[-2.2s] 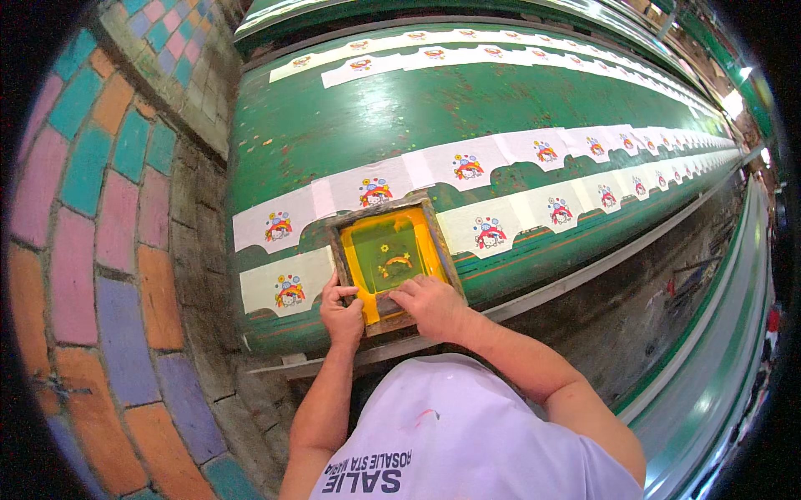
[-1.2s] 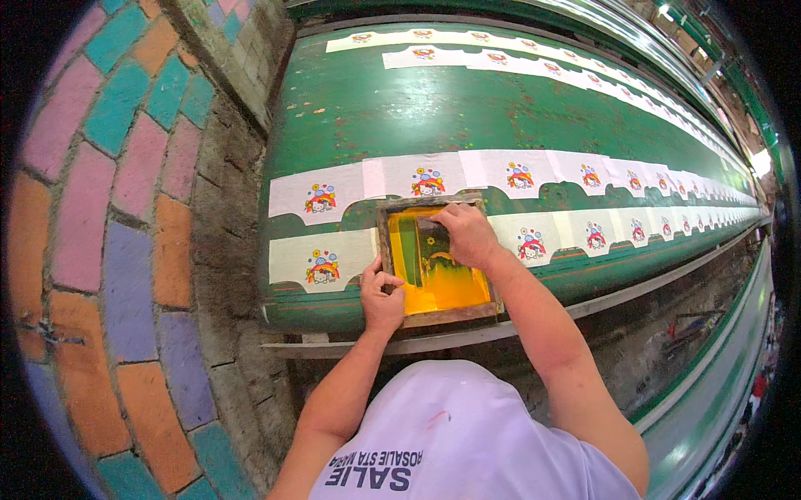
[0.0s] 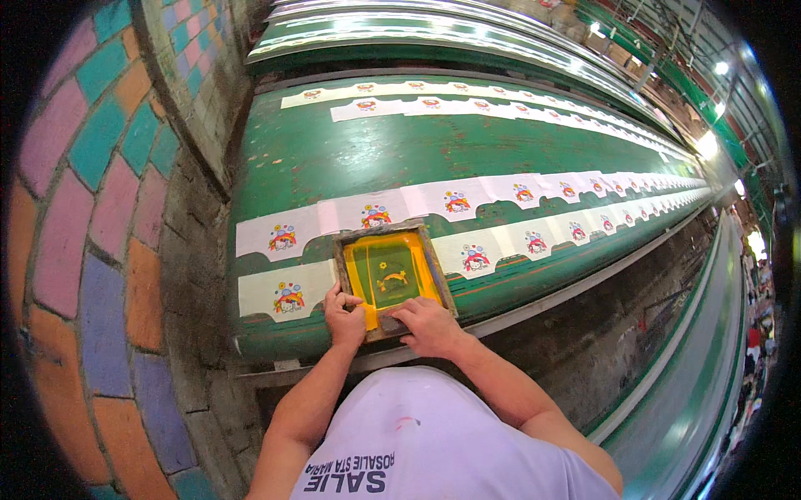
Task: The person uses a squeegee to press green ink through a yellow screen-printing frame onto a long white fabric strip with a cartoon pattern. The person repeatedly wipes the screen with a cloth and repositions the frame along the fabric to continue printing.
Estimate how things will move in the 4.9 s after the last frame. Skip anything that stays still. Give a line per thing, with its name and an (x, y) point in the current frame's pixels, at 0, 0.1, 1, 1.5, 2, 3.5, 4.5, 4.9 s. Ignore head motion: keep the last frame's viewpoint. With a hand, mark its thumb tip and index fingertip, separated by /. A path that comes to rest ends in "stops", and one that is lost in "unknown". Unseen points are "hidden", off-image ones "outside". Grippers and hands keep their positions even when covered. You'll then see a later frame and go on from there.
wooden screen-printing frame with yellow mesh: (392, 276) (393, 277) (466, 260) (471, 261) (459, 265) (465, 264) (517, 245) (530, 244)
small brown squeegee: (398, 319) (398, 317) (475, 296) (478, 295) (489, 290) (477, 277) (525, 279) (537, 276)
left hand: (357, 307)/(357, 304) (355, 306)/(355, 303) (429, 289)/(430, 283) (427, 294)/(426, 284) (429, 295)/(426, 285) (436, 297)/(438, 291) (485, 273)/(488, 266) (496, 274)/(497, 265)
right hand: (405, 342)/(391, 316) (404, 342)/(393, 317) (513, 299)/(514, 282) (526, 293)/(525, 279) (505, 304)/(498, 292) (488, 287)/(476, 275) (553, 286)/(555, 272) (572, 283)/(571, 268)

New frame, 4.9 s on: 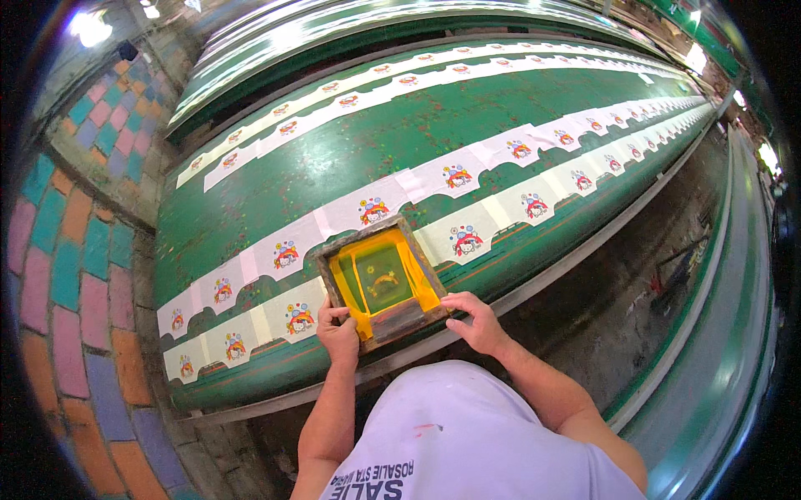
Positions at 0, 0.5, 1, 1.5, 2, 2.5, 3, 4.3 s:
wooden screen-printing frame with yellow mesh: (382, 280) (378, 281) (383, 283) (387, 286) (387, 282) (383, 280) (456, 245) (459, 247)
small brown squeegee: (396, 320) (391, 321) (397, 319) (370, 254) (393, 316) (401, 319) (473, 282) (465, 243)
left hand: (352, 320)/(347, 312) (349, 322)/(344, 315) (354, 325)/(350, 319) (358, 324)/(356, 319) (361, 321)/(361, 317) (354, 319)/(351, 312) (423, 284)/(421, 278) (433, 285)/(433, 281)
right hand: (448, 324)/(444, 305) (409, 337)/(394, 325) (416, 324)/(398, 315) (388, 260)/(372, 251) (415, 319)/(396, 312) (439, 310)/(436, 291) (513, 274)/(511, 256) (481, 248)/(466, 240)

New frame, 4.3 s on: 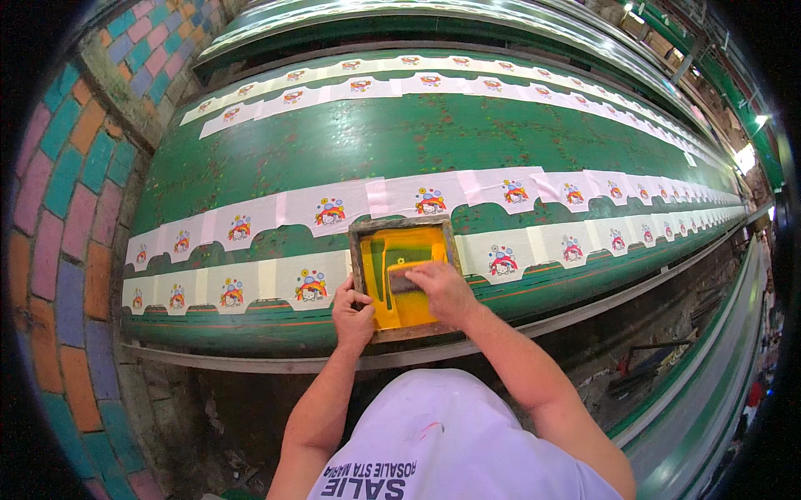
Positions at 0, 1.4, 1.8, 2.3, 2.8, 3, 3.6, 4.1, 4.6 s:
wooden screen-printing frame with yellow mesh: (407, 276) (414, 276) (484, 261) (497, 262) (488, 265) (489, 265) (493, 267) (493, 263) (522, 254)
small brown squeegee: (409, 278) (421, 318) (495, 300) (512, 300) (517, 293) (522, 298) (504, 236) (511, 298) (539, 291)
left hand: (367, 305)/(367, 301) (370, 304)/(370, 298) (441, 289)/(442, 283) (449, 293)/(450, 285) (451, 297)/(451, 292) (453, 297)/(454, 294) (458, 296)/(460, 293) (460, 296)/(461, 292) (485, 286)/(488, 281)
right hand: (425, 288)/(411, 274) (462, 321)/(466, 303) (527, 305)/(530, 288) (541, 306)/(544, 291) (521, 304)/(509, 293) (527, 308)/(516, 296) (508, 250)/(498, 237) (520, 312)/(510, 300) (560, 298)/(563, 284)

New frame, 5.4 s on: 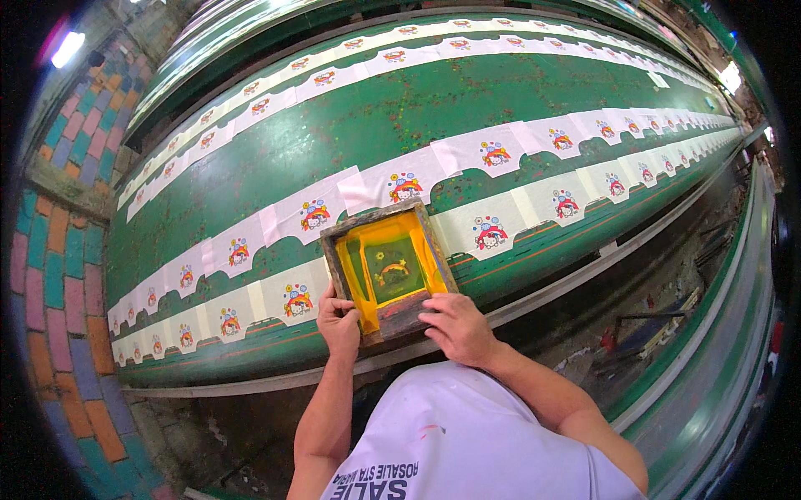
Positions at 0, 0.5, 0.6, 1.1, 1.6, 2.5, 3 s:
wooden screen-printing frame with yellow mesh: (389, 270) (392, 271) (393, 270) (393, 270) (395, 270) (444, 244) (484, 234)
small brown squeegee: (403, 314) (397, 308) (400, 312) (388, 264) (396, 283) (462, 288) (497, 275)
left hand: (355, 310)/(349, 305) (358, 310)/(355, 308) (359, 310)/(357, 308) (361, 310)/(360, 310) (365, 309)/(364, 305) (408, 285)/(408, 274) (442, 276)/(440, 266)
right hand: (433, 332)/(425, 316) (414, 318)/(398, 305) (418, 319)/(401, 308) (406, 271)/(386, 261) (414, 291)/(393, 282) (502, 287)/(504, 268) (542, 277)/(542, 258)

